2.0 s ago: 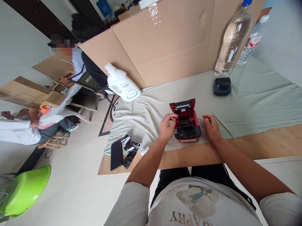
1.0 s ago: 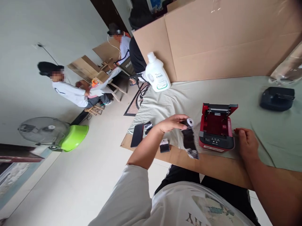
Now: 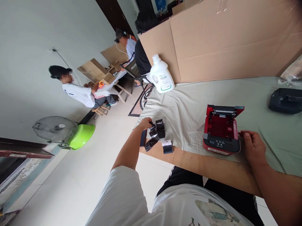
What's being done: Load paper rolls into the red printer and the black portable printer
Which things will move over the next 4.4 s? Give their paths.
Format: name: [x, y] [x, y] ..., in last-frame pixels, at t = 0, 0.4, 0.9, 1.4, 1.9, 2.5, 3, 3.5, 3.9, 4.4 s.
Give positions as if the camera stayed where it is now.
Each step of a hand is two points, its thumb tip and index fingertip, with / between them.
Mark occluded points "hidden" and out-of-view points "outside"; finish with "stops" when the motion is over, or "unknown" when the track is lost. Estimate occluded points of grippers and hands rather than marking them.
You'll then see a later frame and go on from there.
red printer with black lid: [222, 131] [222, 131] [223, 126] [225, 126] [224, 127] [223, 130] [224, 132] [227, 137] [182, 97] [168, 93]
black paper roll with loose tail: [151, 125] [175, 130] [222, 130] [224, 130] [222, 132] hidden hidden hidden hidden hidden
left hand: [151, 127]/[152, 122] [173, 137]/[177, 128] [221, 131]/[222, 127] [222, 131]/[224, 125] [223, 116]/[223, 114] [213, 137]/[218, 130] [204, 131]/[203, 123] [215, 139]/[210, 123] [172, 95]/[176, 95] [161, 90]/[159, 88]
right hand: [245, 133]/[242, 133] [232, 140]/[234, 135] [222, 146]/[217, 141] [225, 143]/[219, 139] [224, 145]/[220, 140] [214, 147]/[225, 132] [232, 144]/[233, 129] [247, 133]/[238, 126] [219, 137]/[217, 131] [216, 139]/[214, 133]

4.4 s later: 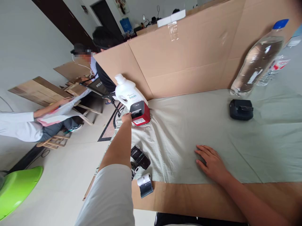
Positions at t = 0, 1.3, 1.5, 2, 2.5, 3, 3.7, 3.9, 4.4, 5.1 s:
black portable printer: [241, 110] [209, 128] [189, 150] [193, 155] [196, 154] [198, 156] [198, 156] [198, 155] [198, 156] [200, 160]
left hand: [131, 112]/[129, 110] [190, 151]/[189, 144] [186, 153]/[185, 140] [193, 157]/[186, 139] [188, 148]/[188, 141] [190, 149]/[191, 142] [189, 151]/[191, 142] [189, 150]/[190, 142] [191, 151]/[191, 142] [188, 151]/[188, 151]
right hand: [198, 159]/[195, 152] [205, 136]/[213, 119] [186, 167]/[191, 145] [192, 156]/[198, 134] [197, 154]/[198, 133] [204, 147]/[199, 136] [206, 158]/[198, 135] [206, 160]/[198, 135] [203, 159]/[197, 136] [205, 140]/[201, 136]

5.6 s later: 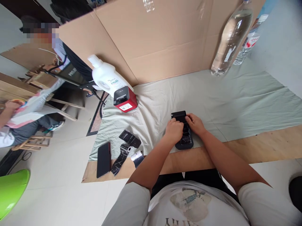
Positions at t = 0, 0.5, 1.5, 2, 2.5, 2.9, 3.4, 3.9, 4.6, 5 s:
white label roll with dark tail: [137, 156] [137, 156] [137, 156] [153, 154] [183, 129] [183, 129] [182, 129] [181, 131] hidden hidden
black patterned paper roll: [184, 130] [181, 127] [123, 154] [123, 158] stops
left hand: [183, 131]/[185, 131] [182, 131]/[182, 125] [127, 156]/[131, 151] [155, 160]/[155, 152] [185, 132]/[187, 127] [183, 131]/[182, 127] [182, 130]/[183, 128] [174, 122]/[173, 113] [179, 141]/[179, 130] [162, 138]/[165, 131]
right hand: [185, 116]/[183, 117] [185, 116]/[184, 118] [184, 117]/[186, 118] [186, 118]/[187, 112] [191, 138]/[184, 138] [185, 140]/[184, 138] [188, 136]/[182, 135] [186, 141]/[184, 140] [182, 147]/[183, 130] [174, 145]/[177, 127]

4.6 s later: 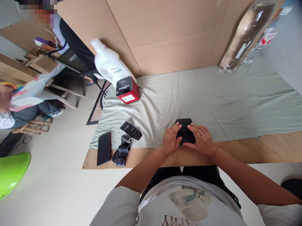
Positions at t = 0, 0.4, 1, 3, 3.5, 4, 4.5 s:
red printer with black lid: [128, 90] [128, 90] [128, 90] [183, 122] [182, 124] [182, 122] [185, 121]
black portable printer: [185, 131] [181, 130] [228, 80] [231, 83] stops
left hand: [181, 137]/[182, 126] [165, 133]/[168, 125] [180, 139]/[181, 133] [188, 142]/[173, 125] [170, 131]/[167, 114] [170, 126]/[168, 116] [182, 121]/[183, 120]
right hand: [184, 143]/[187, 126] [176, 141]/[181, 123] [220, 88]/[228, 76] [192, 103]/[187, 108] [184, 143]/[185, 134] [189, 143]/[191, 124] [189, 141]/[191, 123]

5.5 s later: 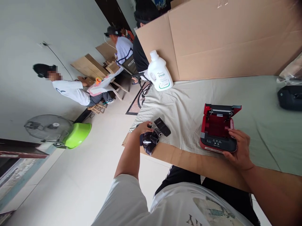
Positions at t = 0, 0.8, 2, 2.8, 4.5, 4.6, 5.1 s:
red printer with black lid: [219, 130] [216, 129] [215, 131] [215, 130] [163, 92] stops
black paper roll with loose tail: [162, 127] [196, 147] [216, 133] hidden hidden hidden hidden
left hand: [152, 129]/[152, 124] [198, 150]/[206, 145] [215, 123]/[218, 110] [208, 138]/[212, 131] [165, 88]/[163, 86] [172, 92]/[170, 92] [207, 127]/[209, 124]
right hand: [222, 151]/[228, 133] [219, 150]/[229, 134] [218, 149]/[217, 144] [217, 151]/[229, 136] [211, 144]/[212, 134] [209, 143]/[211, 132] [232, 128]/[234, 120]

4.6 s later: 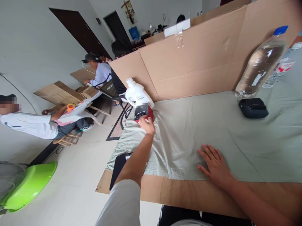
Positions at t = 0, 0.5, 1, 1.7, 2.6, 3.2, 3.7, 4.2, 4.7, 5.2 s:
black portable printer: [253, 108] [253, 108] [245, 106] [191, 144] [197, 147] [200, 151] stops
black paper roll with loose tail: [131, 157] [131, 157] [131, 157] [131, 157] [131, 157] [131, 157] [131, 157] [131, 157] [131, 157] [140, 153]
white label roll with dark tail: hidden hidden hidden hidden hidden [200, 147] [198, 147] [197, 151] [157, 170] [157, 170]
left hand: [152, 115]/[151, 114] [192, 146]/[194, 142] [192, 146]/[194, 142] [190, 146]/[180, 132] [189, 144]/[186, 134] [191, 147]/[191, 141] [201, 154]/[198, 142] [193, 147]/[195, 146] [151, 163]/[153, 161] [138, 159]/[144, 152]
right hand: [198, 164]/[197, 151] [214, 143]/[214, 134] [238, 112]/[253, 103] [195, 148]/[201, 131] [201, 150]/[199, 131] [207, 136]/[205, 136] [202, 138]/[202, 138] stops

